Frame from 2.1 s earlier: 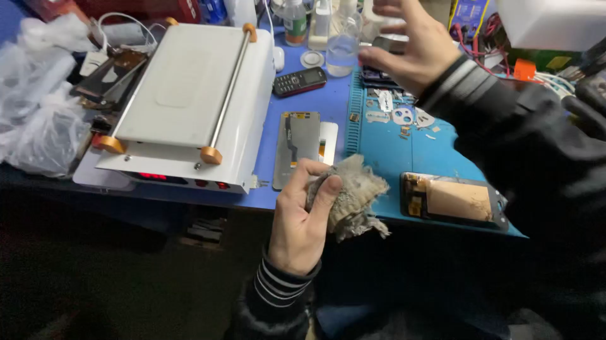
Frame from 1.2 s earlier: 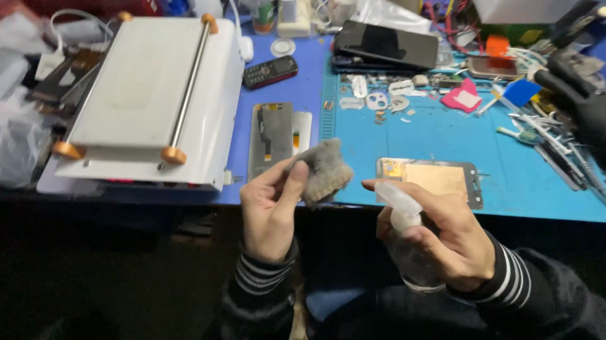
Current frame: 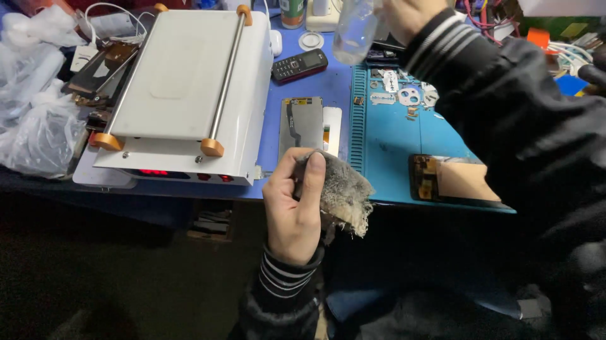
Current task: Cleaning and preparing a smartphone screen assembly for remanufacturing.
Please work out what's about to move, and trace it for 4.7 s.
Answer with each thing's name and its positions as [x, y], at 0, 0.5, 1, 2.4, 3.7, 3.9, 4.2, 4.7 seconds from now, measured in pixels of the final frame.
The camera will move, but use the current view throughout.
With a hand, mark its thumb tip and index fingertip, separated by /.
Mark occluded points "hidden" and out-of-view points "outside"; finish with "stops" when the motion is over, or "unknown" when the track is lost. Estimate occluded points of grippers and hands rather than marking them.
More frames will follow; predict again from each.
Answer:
gray cleaning cloth: [341, 192] [366, 196] [449, 249] [454, 177] [452, 180] [448, 176] [454, 182] [455, 183]
clear spray bottle: [376, 148] [339, 58] [339, 58] hidden hidden hidden hidden hidden
phone screen assembly with copper backing: [456, 181] [456, 181] [456, 181] [439, 180] stops
left hand: [317, 158]/[326, 169] [356, 167]/[354, 177] [447, 233]/[444, 232] [418, 194]/[428, 199] stops

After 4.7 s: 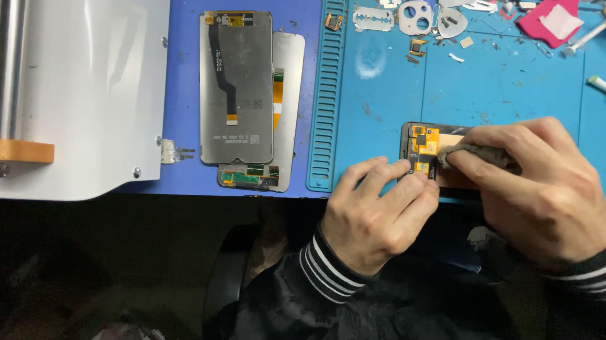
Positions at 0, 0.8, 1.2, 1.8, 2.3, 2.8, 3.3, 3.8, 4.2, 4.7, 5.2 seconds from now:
gray cleaning cloth: [476, 155] [473, 144] [471, 167] [475, 135] [472, 136] [475, 135] [474, 138] [474, 138] [464, 181] [469, 200] [468, 188]
phone screen assembly with copper backing: [456, 162] [458, 165] [464, 152] [461, 165] [458, 166] [459, 166] [457, 166] [458, 166] [474, 156] stops
right hand: [462, 152]/[450, 156] [478, 137]/[453, 144] [469, 164]/[446, 166] [477, 128]/[448, 135] [470, 126]/[446, 138] [478, 128]/[451, 135] [464, 131]/[448, 138] [472, 132]/[449, 141] [476, 184]/[448, 178] [479, 217]/[452, 197] [480, 208]/[450, 181]

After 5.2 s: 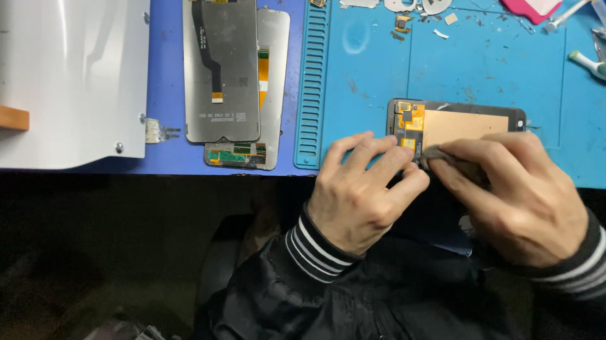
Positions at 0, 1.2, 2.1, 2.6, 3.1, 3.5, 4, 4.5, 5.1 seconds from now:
gray cleaning cloth: [453, 163] [447, 151] [445, 145] [458, 174] [450, 148] [451, 167] [453, 128] [446, 157] [444, 144]
phone screen assembly with copper backing: [455, 133] [451, 131] [454, 126] [456, 137] [455, 126] [455, 137] [437, 146] [455, 132] [450, 125]
right hand: [465, 182]/[436, 158] [461, 164]/[427, 148] [453, 165]/[430, 142] [476, 176]/[438, 166] [448, 158]/[429, 140] [473, 186]/[438, 164] [467, 132]/[441, 133] [458, 168]/[424, 152] [459, 153]/[430, 141]

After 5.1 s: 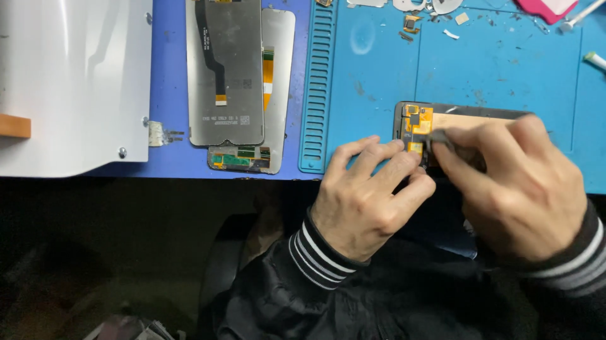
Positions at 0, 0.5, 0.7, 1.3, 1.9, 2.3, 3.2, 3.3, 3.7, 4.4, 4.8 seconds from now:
gray cleaning cloth: [453, 145] [455, 164] [457, 126] [460, 123] [459, 125] [464, 114] [454, 165] [459, 122] [461, 121] [471, 144] [471, 144]
phone screen assembly with copper backing: [460, 127] [463, 135] [442, 147] [447, 148] [446, 147] [451, 145] [468, 136] [446, 148] stops
right hand: [468, 155]/[438, 142] [465, 174]/[436, 155] [457, 136]/[441, 125] [460, 126]/[449, 121] [458, 135]/[442, 123] [460, 118]/[448, 109] [463, 181]/[436, 157] [452, 125]/[444, 120] [464, 124]/[451, 123] [474, 146]/[447, 138] [496, 150]/[451, 139]

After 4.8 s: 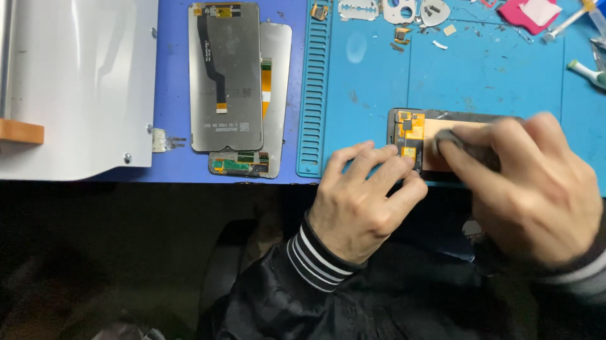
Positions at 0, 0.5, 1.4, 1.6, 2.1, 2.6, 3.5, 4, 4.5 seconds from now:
gray cleaning cloth: [463, 146] [447, 159] [449, 120] [468, 145] [468, 151] [456, 173] [460, 161] [448, 176] [477, 104]
phone screen assembly with copper backing: [441, 150] [459, 136] [441, 151] [446, 147] [459, 135] [459, 142] [461, 138] [466, 142] [464, 147]
left hand: [406, 170]/[412, 182] [410, 169]/[414, 184] [413, 171]/[417, 180] [407, 168]/[416, 180] [410, 168]/[416, 178] [414, 171]/[416, 178] [418, 170]/[416, 178] [417, 170]/[419, 176] [426, 174]/[423, 180]
right hand: [487, 152]/[443, 141] [462, 176]/[431, 153] [445, 132]/[439, 120] [480, 142]/[449, 137] [488, 153]/[450, 142] [481, 183]/[437, 164] [474, 179]/[443, 153] [458, 189]/[429, 163] [493, 108]/[473, 100]

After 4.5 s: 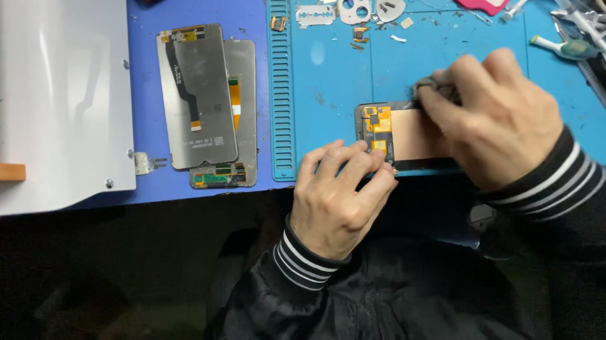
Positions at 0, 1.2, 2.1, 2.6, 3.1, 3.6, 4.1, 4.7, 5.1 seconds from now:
gray cleaning cloth: [437, 91] [428, 160] [532, 159] [567, 155] [481, 159] [516, 163] [553, 152] [505, 163] [492, 144]
phone screen assembly with copper backing: [421, 136] [423, 132] [436, 129] [449, 135] [437, 136] [441, 138] [438, 139] [433, 136] [429, 136]
left hand: [389, 167]/[388, 173] [395, 176]/[390, 168] [433, 181]/[417, 161] [427, 189]/[390, 151] [449, 180]/[454, 169] [451, 179]/[456, 175] [447, 179]/[449, 180] [446, 195]/[472, 167] [443, 193]/[468, 169]
right hand: [451, 92]/[433, 86] [439, 172]/[416, 155] [525, 169]/[509, 149] [548, 172]/[550, 131] [493, 172]/[474, 157] [543, 185]/[501, 155] [551, 164]/[527, 142] [521, 185]/[486, 163] [504, 160]/[476, 135]

